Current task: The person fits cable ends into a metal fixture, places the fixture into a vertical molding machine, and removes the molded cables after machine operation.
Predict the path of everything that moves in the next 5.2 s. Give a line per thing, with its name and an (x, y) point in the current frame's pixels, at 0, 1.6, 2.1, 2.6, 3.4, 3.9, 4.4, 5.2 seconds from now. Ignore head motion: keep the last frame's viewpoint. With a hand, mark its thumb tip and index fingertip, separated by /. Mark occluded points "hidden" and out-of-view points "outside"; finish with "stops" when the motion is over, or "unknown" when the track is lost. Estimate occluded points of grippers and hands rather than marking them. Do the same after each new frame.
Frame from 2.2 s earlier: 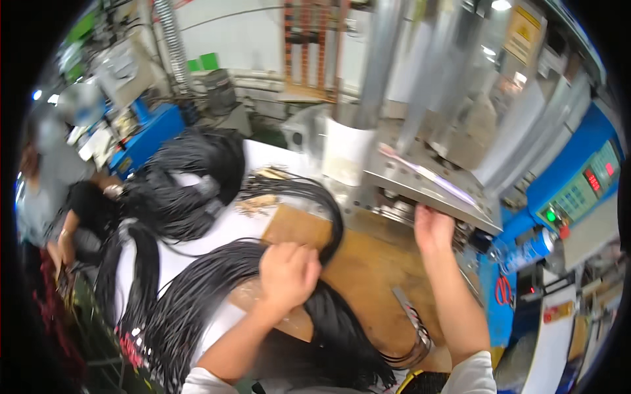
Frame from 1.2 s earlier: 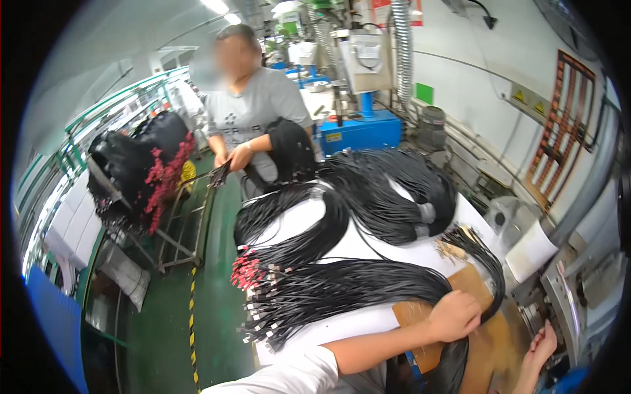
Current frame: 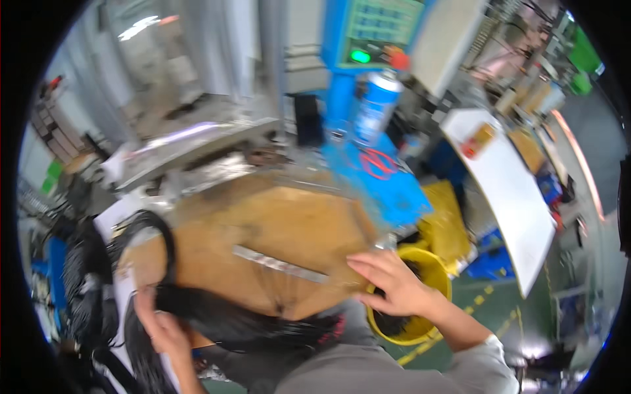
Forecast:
left hand: (163, 310)/(150, 291) (200, 324)/(170, 301) outside outside (163, 240)/(146, 218) (172, 243)/(161, 223) (174, 242)/(163, 224) (170, 245)/(157, 227)
right hand: (363, 300)/(357, 264) (353, 278)/(341, 258) (281, 185)/(280, 186) (287, 190)/(284, 192) (273, 201)/(271, 203) (276, 202)/(272, 204) unknown

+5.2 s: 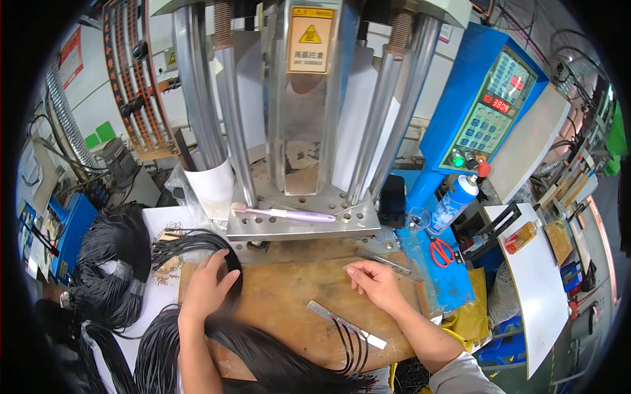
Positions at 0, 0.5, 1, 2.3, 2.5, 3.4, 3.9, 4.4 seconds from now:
left hand: (234, 275)/(224, 252) (257, 263)/(223, 232) (204, 223)/(183, 225) (218, 305)/(213, 298) (222, 304)/(218, 300) (200, 296)/(200, 295) (200, 289)/(197, 282) (380, 348)/(371, 316)
right hand: (351, 272)/(346, 273) (364, 263)/(359, 264) (359, 262)/(354, 263) (326, 205)/(323, 197) (323, 178)/(323, 172) (438, 286)/(441, 279) (438, 331)/(443, 318) (384, 325)/(378, 316)

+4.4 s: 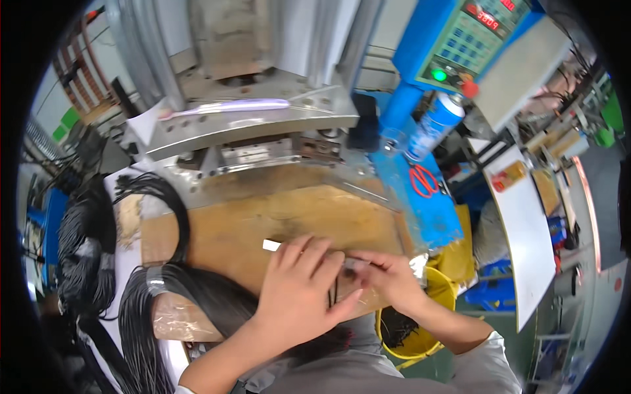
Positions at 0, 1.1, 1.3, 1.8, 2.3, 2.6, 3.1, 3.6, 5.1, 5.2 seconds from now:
bunch of four black cables with red tips: (325, 291) (273, 204) (273, 205) (273, 202) (271, 198) (268, 191) stops
bunch of four black cables with red tips: hidden hidden hidden hidden hidden hidden hidden hidden (289, 303) (309, 327)
left hand: (355, 294)/(340, 256) (285, 169)/(266, 141) (275, 166)/(263, 138) (268, 164)/(259, 151) (263, 165)/(256, 144) (224, 332)/(204, 306) (209, 330)/(205, 313) (212, 329)/(211, 310) (223, 296)/(228, 260) (266, 320)/(262, 272)
right hand: (360, 265)/(352, 254) (289, 126)/(286, 114) (278, 155)/(276, 145) (269, 159)/(270, 145) (274, 156)/(271, 141) (356, 313)/(342, 278) (371, 301)/(350, 284) (369, 299)/(353, 280) (294, 321)/(306, 323) (316, 340)/(325, 338)

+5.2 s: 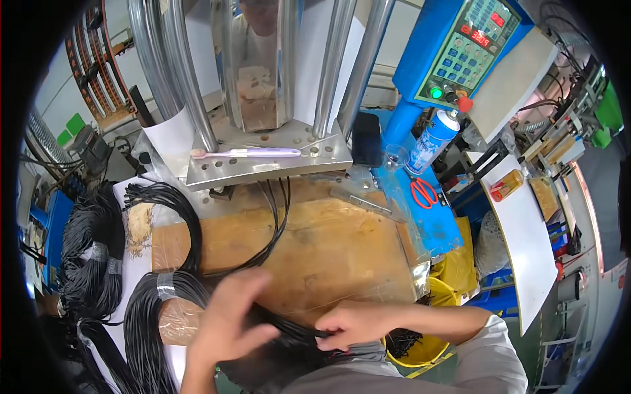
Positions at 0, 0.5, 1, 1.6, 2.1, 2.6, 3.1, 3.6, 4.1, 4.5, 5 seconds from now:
metal fixture bar: (362, 202) (356, 200) (342, 216) (337, 204) (328, 208) (325, 211) (320, 209) (320, 211) (325, 204) (325, 212) (341, 265)
bunch of four black cables with red tips: (317, 333) (392, 320) (293, 220) (314, 226) (312, 229) (309, 239) (311, 241) (311, 247) (319, 248) (318, 258) (340, 293)
left hand: (277, 325)/(274, 278) (397, 312)/(396, 308) (302, 207)/(307, 212) (331, 227)/(329, 232) (331, 232)/(328, 234) (320, 223)/(317, 227) (319, 217)/(319, 225) (311, 216)/(311, 224) (293, 200)/(302, 203) (312, 218)/(315, 228) (315, 228)/(313, 240)
right hand: (325, 344)/(333, 343) (356, 206)/(366, 195) (338, 188)/(319, 207) (344, 199)/(332, 190) (336, 206)/(324, 197) (335, 208)/(321, 201) (332, 212)/(319, 203) (332, 214)/(319, 203) (330, 214)/(324, 206) (325, 222)/(325, 216) (342, 253)/(340, 246)

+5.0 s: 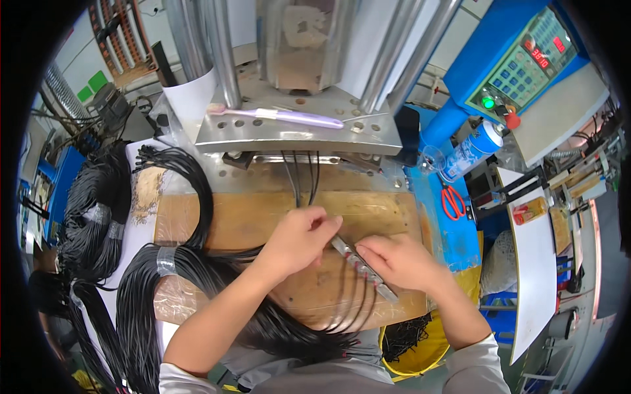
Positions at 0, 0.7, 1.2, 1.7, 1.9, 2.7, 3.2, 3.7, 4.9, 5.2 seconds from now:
metal fixture bar: hidden hidden hidden (329, 184) (327, 184) (400, 220) stops
metal fixture bar: (361, 266) (365, 265) (365, 265) (365, 265) (365, 265) (365, 265) (365, 265) (365, 265) (362, 248) (362, 243)
bunch of four black cables with red tips: (304, 184) (303, 186) (306, 185) (320, 238) (317, 237) (291, 248) (287, 248) (141, 179) hidden hidden
bunch of four black cables with red tips: (357, 298) (360, 298) (360, 298) (360, 298) (360, 298) (360, 298) (360, 298) (360, 298) (365, 285) (364, 287)
black branched plastic runner: hidden hidden hidden (325, 201) (321, 201) (404, 217) hidden hidden hidden hidden
left hand: (341, 222)/(336, 234) (299, 178)/(298, 174) (302, 180)/(305, 177) (323, 220)/(340, 230) (322, 225)/(332, 237) (298, 250)/(309, 255) (291, 247)/(307, 253) (149, 183)/(148, 184) (390, 292)/(383, 255) (373, 284)/(363, 248)
right hand: (364, 253)/(362, 244) (368, 102)/(363, 96) (367, 103)/(360, 100) (361, 188)/(363, 193) (334, 198)/(345, 200) (425, 210)/(418, 215) (432, 275)/(449, 267) (419, 180)/(422, 172) (389, 278)/(389, 261) (414, 180)/(415, 166)

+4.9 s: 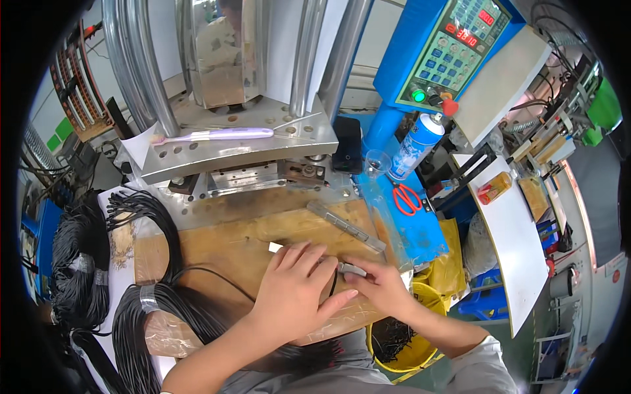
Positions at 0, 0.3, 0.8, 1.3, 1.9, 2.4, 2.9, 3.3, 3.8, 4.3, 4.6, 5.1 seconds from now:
metal fixture bar: (318, 260) (313, 256) (311, 258) (305, 246) hidden hidden hidden hidden hidden hidden hidden hidden
bunch of four black cables with red tips: (323, 294) (318, 295) (308, 298) (314, 280) (259, 189) (261, 224) (261, 220) (260, 218) stops
left hand: (349, 296)/(335, 263) (331, 291)/(314, 260) (300, 283)/(289, 258) (334, 291)/(320, 260) (277, 226)/(266, 201) (257, 188)/(248, 170) (253, 182)/(246, 158) (256, 179)/(254, 167) (208, 350)/(191, 327) (197, 342)/(191, 327) (200, 343)/(196, 328) (175, 296)/(164, 285)
right hand: (352, 284)/(349, 267) (358, 187)/(357, 173) (357, 200)/(358, 191) (344, 247)/(336, 241) (282, 132)/(282, 124) (267, 176)/(262, 171) (258, 175)/(258, 162) (251, 164)/(252, 151) (344, 339)/(329, 309) (352, 318)/(335, 306) (353, 318)/(337, 306) (240, 330)/(238, 304)

